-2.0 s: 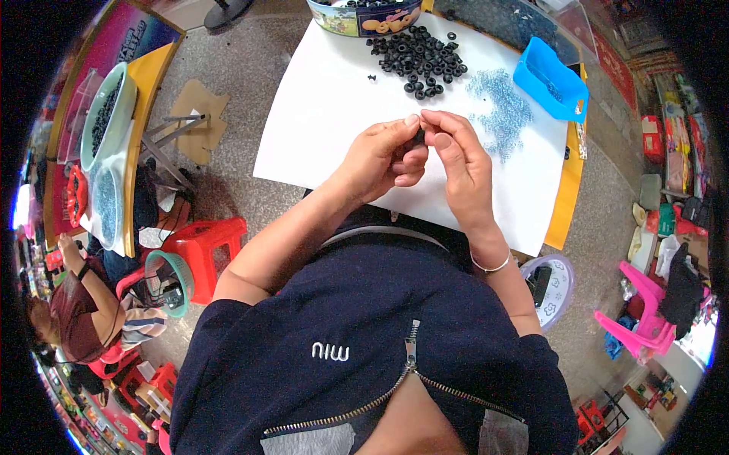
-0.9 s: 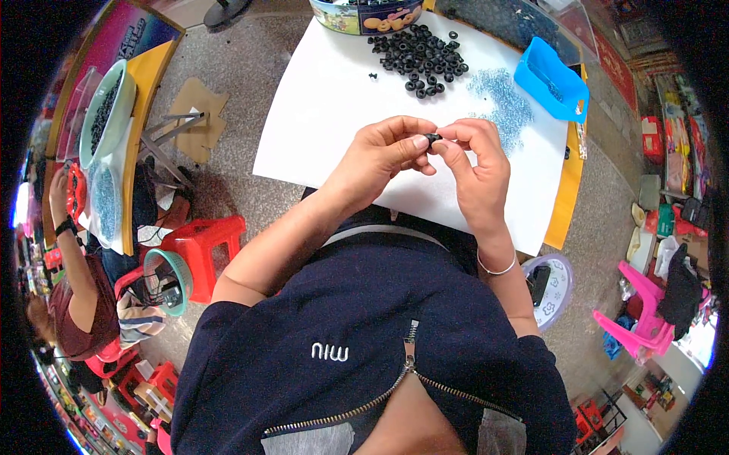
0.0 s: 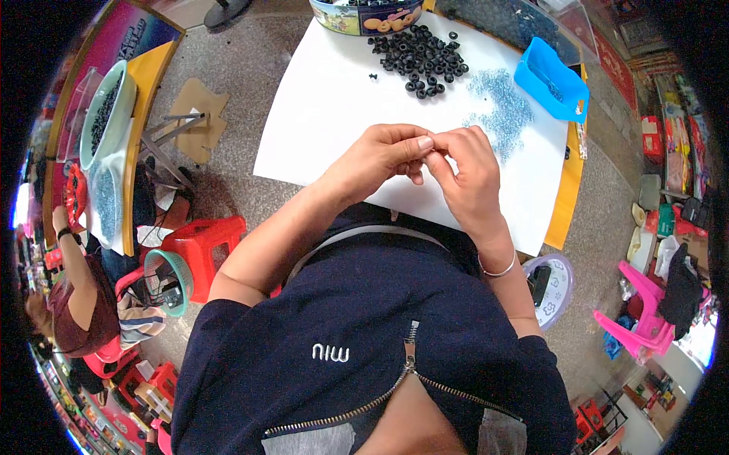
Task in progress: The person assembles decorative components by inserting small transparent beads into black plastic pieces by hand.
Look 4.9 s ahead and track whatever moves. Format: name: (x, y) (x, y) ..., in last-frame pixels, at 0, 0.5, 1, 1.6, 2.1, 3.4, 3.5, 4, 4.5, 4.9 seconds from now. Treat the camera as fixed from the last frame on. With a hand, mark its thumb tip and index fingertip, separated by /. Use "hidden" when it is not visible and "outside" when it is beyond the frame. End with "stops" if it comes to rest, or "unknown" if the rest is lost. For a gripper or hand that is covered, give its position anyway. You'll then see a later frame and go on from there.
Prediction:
black plastic ring piece: (425, 138) (417, 134) (419, 140) (422, 135) (423, 135) (426, 136) (427, 136) (430, 140) (421, 146) (415, 154)
left hand: (427, 137)/(439, 145) (409, 114)/(437, 129) (403, 118)/(434, 141) (409, 119)/(432, 126) (416, 138)/(430, 132) (420, 136)/(431, 127) (421, 137)/(431, 130) (420, 135)/(435, 134) (414, 141)/(424, 140) (412, 139)/(429, 150)
right hand: (433, 153)/(434, 143) (459, 139)/(460, 131) (450, 143)/(451, 135) (426, 150)/(430, 128) (431, 146)/(433, 135) (442, 145)/(444, 137) (443, 145)/(445, 136) (442, 150)/(446, 142) (430, 154)/(436, 148) (421, 157)/(427, 150)

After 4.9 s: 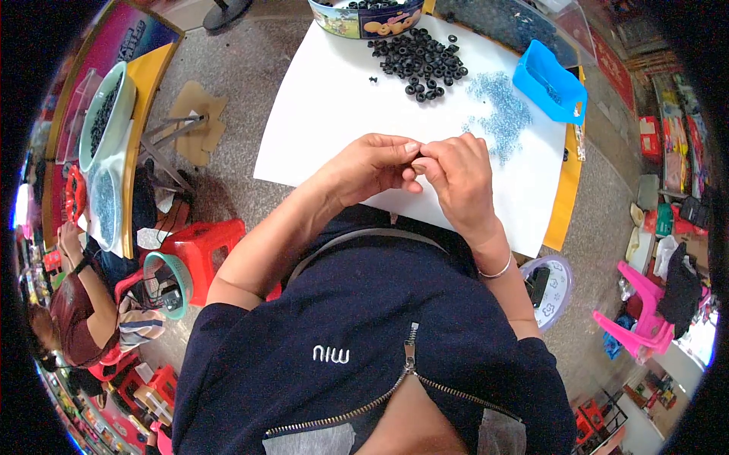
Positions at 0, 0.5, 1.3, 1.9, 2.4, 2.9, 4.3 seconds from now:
black plastic ring piece: (416, 157) (417, 148) (412, 132) (413, 138) (409, 135) (426, 137) (413, 120)
left hand: (413, 143)/(430, 153) (413, 135)/(431, 146) (398, 118)/(430, 123) (401, 122)/(428, 130) (401, 123)/(425, 125) (413, 134)/(427, 122) (411, 120)/(410, 121)
right hand: (422, 160)/(427, 153) (443, 146)/(443, 143) (445, 144)/(439, 139) (441, 144)/(436, 139) (446, 142)/(440, 138) (429, 148)/(431, 133) (458, 159)/(458, 147)

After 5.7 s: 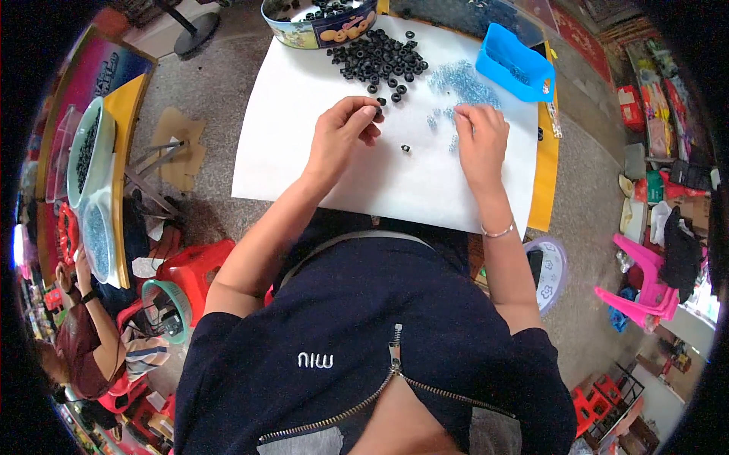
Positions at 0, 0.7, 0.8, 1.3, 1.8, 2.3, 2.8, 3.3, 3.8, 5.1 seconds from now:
black plastic ring piece: (377, 111) (382, 122) (381, 123) (380, 122) (376, 114) (371, 111) (378, 116) (381, 119) (376, 114) (388, 127)
small black plastic insert: (406, 149) (406, 149) (406, 149) (406, 149) (406, 149) (406, 149) (406, 149) (406, 149) (407, 147) (390, 127)
left hand: (371, 107)/(381, 104) (374, 119)/(387, 115) (374, 120)/(387, 116) (372, 122)/(385, 115) (367, 115)/(380, 108) (361, 111)/(375, 103) (372, 116)/(383, 112) (371, 119)/(385, 113) (366, 114)/(380, 108) (382, 125)/(394, 124)
right hand: (458, 118)/(457, 113) (451, 111)/(449, 108) (450, 109)/(447, 106) (444, 93)/(442, 89) (393, 121)/(392, 114) (393, 118)/(394, 111) (386, 120)/(387, 118) (392, 109)/(396, 107) (414, 152)/(414, 144) (392, 132)/(397, 126)

